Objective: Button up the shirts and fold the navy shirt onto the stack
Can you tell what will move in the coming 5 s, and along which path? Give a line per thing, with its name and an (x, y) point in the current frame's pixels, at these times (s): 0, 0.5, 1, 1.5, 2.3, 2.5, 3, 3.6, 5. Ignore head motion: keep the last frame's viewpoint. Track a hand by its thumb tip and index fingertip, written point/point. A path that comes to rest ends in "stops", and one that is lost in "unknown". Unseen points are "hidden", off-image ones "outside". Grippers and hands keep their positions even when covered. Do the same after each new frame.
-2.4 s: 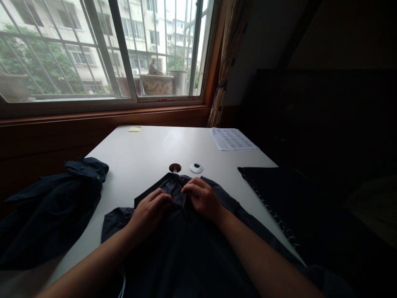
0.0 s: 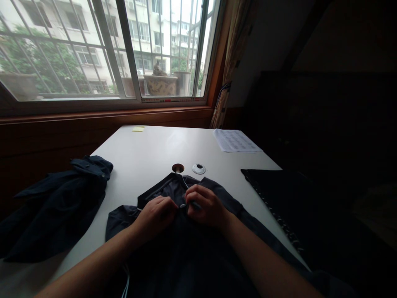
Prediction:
left hand: (171, 210)/(175, 211) (169, 210)/(174, 211) (169, 210)/(173, 212) (169, 210)/(174, 211) (168, 209)/(173, 209) (168, 209)/(173, 209) (169, 209)/(173, 209) (169, 209)/(173, 210) (178, 217)/(188, 204)
right hand: (192, 203)/(188, 204) (194, 202)/(191, 203) (194, 200)/(192, 202) (193, 204)/(182, 202) (192, 205)/(190, 206) (191, 203)/(188, 203) (190, 197)/(185, 197) (181, 206)/(184, 201) (186, 193)/(189, 188)

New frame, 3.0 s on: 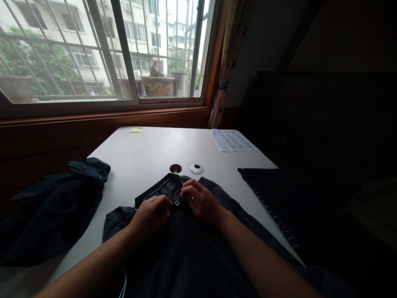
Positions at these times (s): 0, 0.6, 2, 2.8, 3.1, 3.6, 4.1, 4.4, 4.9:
navy polo shirt with white piping: (184, 245) (184, 245) (185, 247) (185, 248) (186, 251) (189, 261) (191, 269) (191, 273) (198, 282)
left hand: (167, 209)/(171, 209) (167, 210)/(171, 210) (176, 218)/(185, 204) (170, 205)/(174, 201) (174, 217)/(180, 215) (171, 215)/(176, 215) (165, 204)/(170, 206) (165, 206)/(170, 207) (175, 222)/(178, 193)
right hand: (187, 197)/(182, 197) (179, 206)/(181, 201) (184, 193)/(187, 188) (189, 190)/(187, 188) (192, 189)/(189, 185) (214, 183)/(210, 182) (216, 205)/(215, 201) (208, 241)/(206, 238) (218, 192)/(211, 191)

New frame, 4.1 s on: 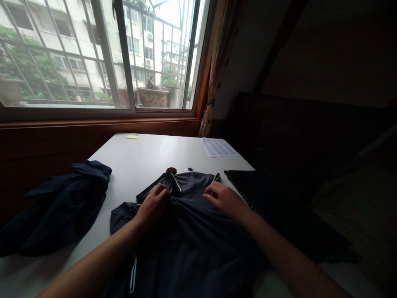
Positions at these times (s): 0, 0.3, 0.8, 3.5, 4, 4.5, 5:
navy polo shirt with white piping: (189, 244) (189, 248) (198, 240) hidden hidden (56, 200) (68, 203)
left hand: (167, 196)/(171, 198) (167, 198)/(171, 199) (179, 204)/(181, 183) unknown
right hand: (208, 195)/(207, 193) (202, 224)/(200, 222) (209, 178)/(205, 178) (207, 213)/(200, 213) (205, 216)/(198, 216) (210, 206)/(204, 204) (247, 193)/(248, 185)

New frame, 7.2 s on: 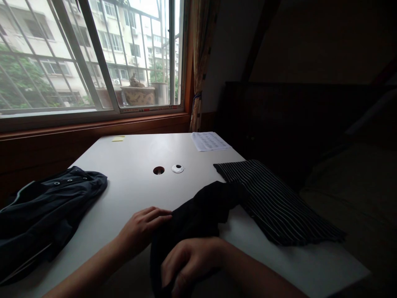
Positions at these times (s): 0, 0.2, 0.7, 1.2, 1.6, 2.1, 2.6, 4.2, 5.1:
black polo shirt: (191, 223) (174, 222) (172, 221) (174, 218) (164, 247) (163, 246) (169, 242) (162, 215) (162, 215)
left hand: (161, 224)/(174, 220) (138, 209)/(144, 202) (149, 211)/(148, 193) (122, 194)/(125, 186) (124, 190)/(123, 186) (133, 193)/(131, 182) (158, 227)/(157, 216) (137, 200)/(136, 179) (116, 200)/(115, 207)
right hand: outside/(170, 295) (175, 268)/(173, 265) (200, 199)/(196, 199) unknown

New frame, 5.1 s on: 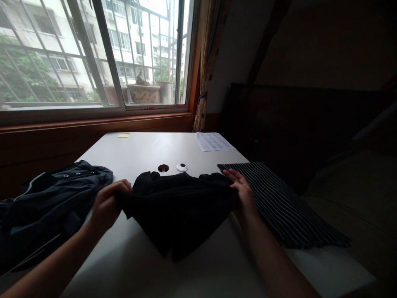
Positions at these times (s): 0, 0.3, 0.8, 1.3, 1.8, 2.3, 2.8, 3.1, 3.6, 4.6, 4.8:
black polo shirt: (177, 209) (165, 221) (168, 231) (169, 237) (168, 237) (168, 237) (169, 237) (168, 237) (168, 238) stops
left hand: (127, 194)/(126, 201) (94, 207)/(92, 213) (157, 210)/(166, 202) (161, 219)/(165, 220) (159, 212)/(165, 205) (159, 210)/(167, 204) (160, 210)/(169, 201) (160, 209)/(169, 195) (160, 211)/(162, 209) (161, 214)/(163, 212) (161, 215)/(164, 212)
right hand: (229, 184)/(230, 170) (240, 183)/(236, 176) (196, 204)/(191, 200) (192, 217)/(195, 219) (185, 220)/(182, 221) (172, 206)/(169, 200) (177, 199)/(175, 199) (179, 195)/(177, 196) (175, 202)/(173, 204) (170, 216)/(167, 213) (172, 213)/(169, 215)

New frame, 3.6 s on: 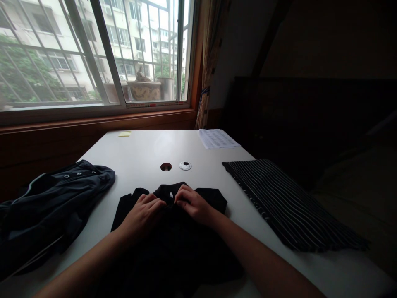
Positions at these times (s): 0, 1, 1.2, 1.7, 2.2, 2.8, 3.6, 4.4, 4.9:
black polo shirt: (172, 241) (172, 243) (172, 243) (172, 244) (171, 245) stops
left hand: (163, 212)/(165, 210) (164, 215)/(167, 213) (165, 217)/(168, 214) (165, 218)/(171, 212) (164, 220)/(168, 215) (163, 220)/(166, 214) (162, 221)/(165, 219) (163, 225)/(164, 224) (157, 217)/(159, 218)
right hand: (179, 203)/(177, 205) (174, 217)/(171, 215) (176, 214)/(173, 216) (176, 211)/(174, 213) (178, 210)/(174, 214) (179, 212)/(175, 216) (174, 215)/(168, 211) (176, 216)/(170, 218) (179, 212)/(173, 214)

